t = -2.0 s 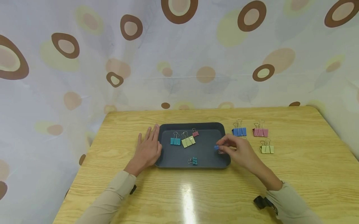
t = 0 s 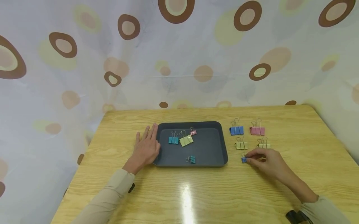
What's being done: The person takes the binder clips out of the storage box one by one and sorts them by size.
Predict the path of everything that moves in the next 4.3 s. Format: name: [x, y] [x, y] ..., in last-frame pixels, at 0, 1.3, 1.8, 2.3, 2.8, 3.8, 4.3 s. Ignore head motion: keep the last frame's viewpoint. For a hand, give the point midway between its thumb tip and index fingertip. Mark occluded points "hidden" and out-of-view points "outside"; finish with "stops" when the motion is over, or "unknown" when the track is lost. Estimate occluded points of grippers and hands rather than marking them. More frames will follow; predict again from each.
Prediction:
right hand: [247, 157] [242, 147] [223, 141] [208, 135] [201, 132] [196, 132] [196, 134]

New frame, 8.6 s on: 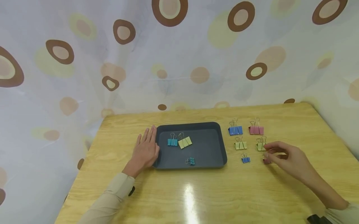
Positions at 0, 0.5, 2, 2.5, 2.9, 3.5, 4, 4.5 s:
large yellow binder clip: [185, 142] [185, 142] [185, 142] [185, 143] [185, 145] [189, 145] [195, 141] [213, 136]
right hand: [266, 149] [257, 146] [196, 134] [189, 139] [188, 143] [193, 141] [200, 138] [217, 133]

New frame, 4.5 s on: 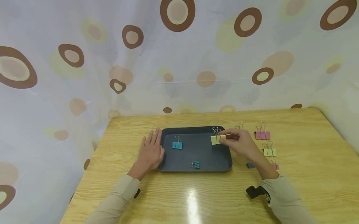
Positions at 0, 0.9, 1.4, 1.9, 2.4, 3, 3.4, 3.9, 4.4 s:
large yellow binder clip: [218, 139] [251, 128] [268, 127] [280, 129] [281, 133] [283, 135] [283, 135] [283, 135] hidden
right hand: [222, 137] [255, 127] [272, 126] [283, 128] [284, 132] [286, 132] [287, 131] [285, 125] [268, 125]

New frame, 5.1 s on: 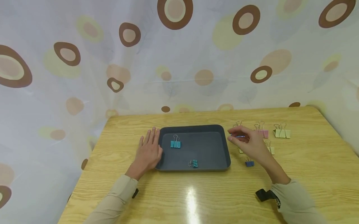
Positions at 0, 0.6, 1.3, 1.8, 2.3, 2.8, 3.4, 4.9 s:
medium teal binder clip: [176, 144] [176, 144] [176, 144] [175, 144] [174, 146] [178, 147] [186, 149] [245, 152]

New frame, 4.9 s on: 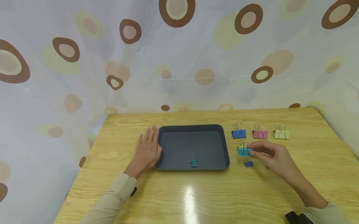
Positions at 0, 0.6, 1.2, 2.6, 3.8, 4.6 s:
medium teal binder clip: [245, 152] [274, 152] [287, 152] stops
right hand: [250, 149] [278, 148] [290, 148] [288, 142] [219, 148] [198, 159]

